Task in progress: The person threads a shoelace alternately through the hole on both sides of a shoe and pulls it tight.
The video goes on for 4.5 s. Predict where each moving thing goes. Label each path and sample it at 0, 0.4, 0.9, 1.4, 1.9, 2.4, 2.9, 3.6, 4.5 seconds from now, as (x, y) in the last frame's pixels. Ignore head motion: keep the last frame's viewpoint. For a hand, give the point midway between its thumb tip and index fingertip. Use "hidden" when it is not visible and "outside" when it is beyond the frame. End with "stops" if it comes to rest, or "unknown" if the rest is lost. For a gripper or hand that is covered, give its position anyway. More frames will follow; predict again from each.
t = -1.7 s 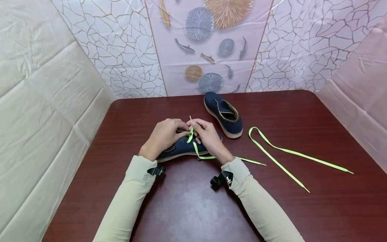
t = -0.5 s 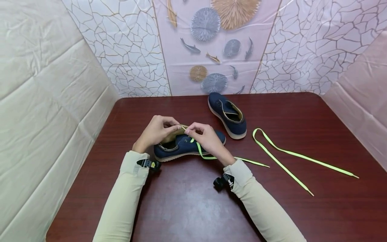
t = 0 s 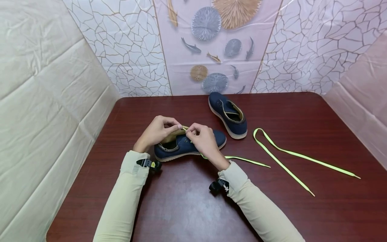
neon green shoelace: (187, 130) (186, 129) (185, 131) (186, 132) (185, 131) (185, 129) (185, 130) (185, 129) (226, 157)

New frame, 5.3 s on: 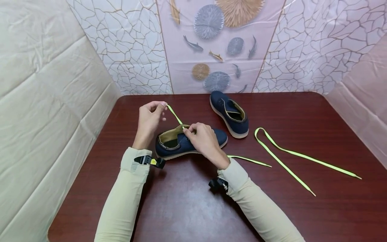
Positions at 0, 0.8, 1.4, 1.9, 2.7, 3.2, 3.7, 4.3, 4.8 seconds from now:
neon green shoelace: (179, 121) (195, 136) (195, 136) (196, 136) (199, 138) (210, 132) (200, 129) (196, 129) (194, 127)
left hand: (170, 104) (169, 114) (173, 119) (177, 115) (198, 127) (212, 139) (209, 119) (204, 113) (200, 110)
right hand: (189, 133) (200, 129) (203, 144) (207, 148) (215, 138) (217, 130) (208, 116) (200, 123) (199, 125)

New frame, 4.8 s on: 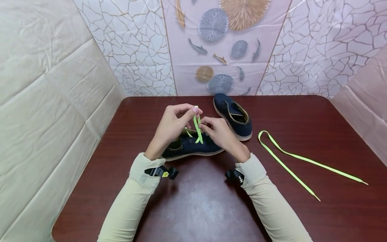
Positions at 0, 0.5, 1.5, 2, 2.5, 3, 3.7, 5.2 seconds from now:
left hand: (204, 111) (200, 106) (197, 131) (203, 131) (201, 130) (198, 131) (202, 130) (202, 134)
right hand: (202, 127) (208, 123) (205, 125) (208, 125) (210, 124) (207, 124) (206, 124) (203, 130)

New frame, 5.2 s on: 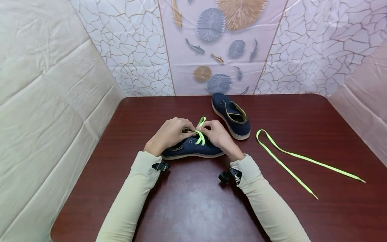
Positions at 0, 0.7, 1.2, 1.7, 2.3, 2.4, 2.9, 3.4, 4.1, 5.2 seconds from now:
right hand: (201, 129) (200, 128) (207, 114) (199, 124) (200, 127) (199, 128) (200, 132) (199, 134) (200, 130) (201, 122)

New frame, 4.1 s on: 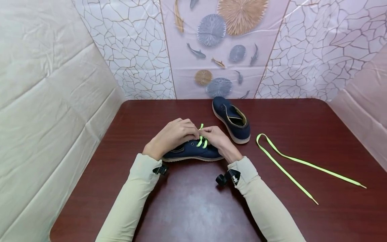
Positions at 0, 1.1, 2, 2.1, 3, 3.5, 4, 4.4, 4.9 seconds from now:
neon green shoelace: (201, 137) (199, 136) (198, 137) (197, 136) (196, 134) (196, 133) (195, 133) (193, 133) (191, 133)
left hand: (201, 138) (199, 132) (197, 127) (197, 125) (191, 114) (189, 111) (183, 105) (177, 100) (169, 97)
right hand: (201, 133) (201, 125) (198, 124) (198, 125) (202, 128) (205, 124) (203, 127) (202, 130) (200, 131)

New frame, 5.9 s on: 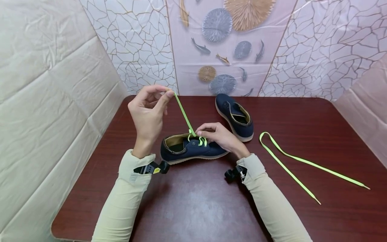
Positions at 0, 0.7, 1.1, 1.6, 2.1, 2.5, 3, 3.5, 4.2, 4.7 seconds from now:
navy blue shoe: (195, 147) (195, 147) (195, 147) (197, 147) (207, 143) stops
neon green shoelace: (193, 132) (194, 131) (194, 132) (194, 132) (202, 128) (200, 134) (202, 133) (202, 127) (193, 129) (201, 127)
left hand: (173, 92) (168, 89) (170, 89) (173, 91) (180, 96) (195, 106) (193, 102) (187, 98) (202, 112) (205, 122)
right hand: (200, 134) (204, 133) (206, 132) (206, 134) (217, 131) (217, 117) (216, 132) (216, 131) (203, 127) (207, 123)

